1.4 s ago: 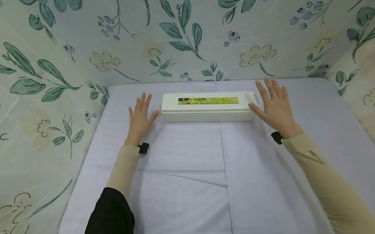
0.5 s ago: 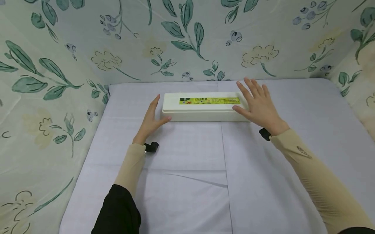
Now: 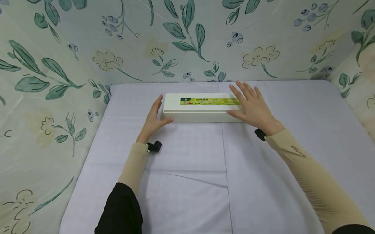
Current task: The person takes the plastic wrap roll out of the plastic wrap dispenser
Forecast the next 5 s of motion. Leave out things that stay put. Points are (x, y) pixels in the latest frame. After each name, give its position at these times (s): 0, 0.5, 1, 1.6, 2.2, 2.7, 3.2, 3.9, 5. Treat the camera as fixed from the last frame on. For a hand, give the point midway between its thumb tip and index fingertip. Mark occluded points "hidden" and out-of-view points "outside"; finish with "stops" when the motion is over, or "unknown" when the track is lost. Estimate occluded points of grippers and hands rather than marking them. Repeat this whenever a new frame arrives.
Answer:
right hand: (233, 98) (223, 101) (216, 105) unknown

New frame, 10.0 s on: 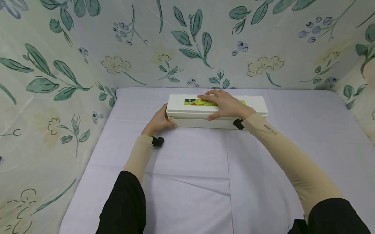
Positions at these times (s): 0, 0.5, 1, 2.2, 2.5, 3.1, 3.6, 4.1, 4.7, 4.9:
white dispenser lid with yellow-green label: (217, 103) (220, 104) (223, 104) (238, 103) (241, 103) (249, 104) (255, 104) (260, 105) (268, 106) (271, 106)

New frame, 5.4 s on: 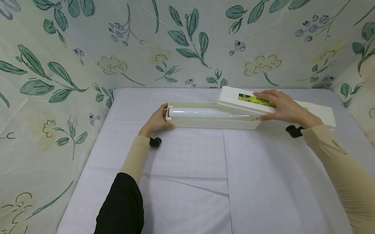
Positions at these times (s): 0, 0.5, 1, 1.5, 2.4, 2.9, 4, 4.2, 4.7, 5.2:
white dispenser lid with yellow-green label: (275, 105) (280, 107) (287, 108) (291, 110) (302, 112) (308, 114) (319, 119) (321, 120) (324, 123) (325, 126)
right hand: (261, 106) (265, 106) (271, 108) (275, 108) (285, 108) (290, 109) (303, 113) (305, 113) (308, 116) (309, 120)

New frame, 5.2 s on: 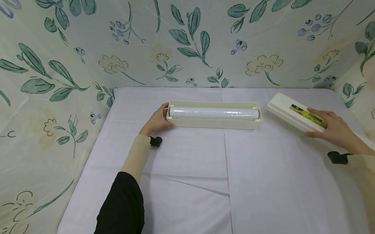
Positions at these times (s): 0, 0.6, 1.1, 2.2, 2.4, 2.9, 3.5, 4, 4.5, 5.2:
white dispenser lid with yellow-green label: (327, 127) (326, 131) (325, 134) (323, 136) stops
right hand: (311, 120) (312, 124) (312, 127) (311, 125) (308, 121) (291, 114) (270, 109) (257, 106) (243, 105) (231, 107)

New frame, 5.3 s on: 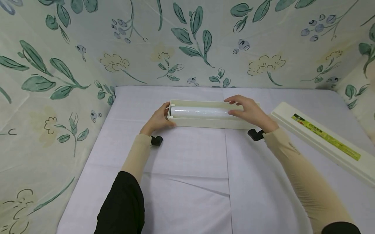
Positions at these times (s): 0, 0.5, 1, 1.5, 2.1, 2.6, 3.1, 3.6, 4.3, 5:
plastic wrap roll: (215, 112) (215, 112) (215, 112) (215, 112) (215, 112) (215, 112) (215, 113) (215, 113) (216, 108) (225, 107)
right hand: (230, 107) (221, 109) (217, 111) (214, 111) (211, 112) (209, 112) (209, 112) (209, 112) (210, 108) (218, 106)

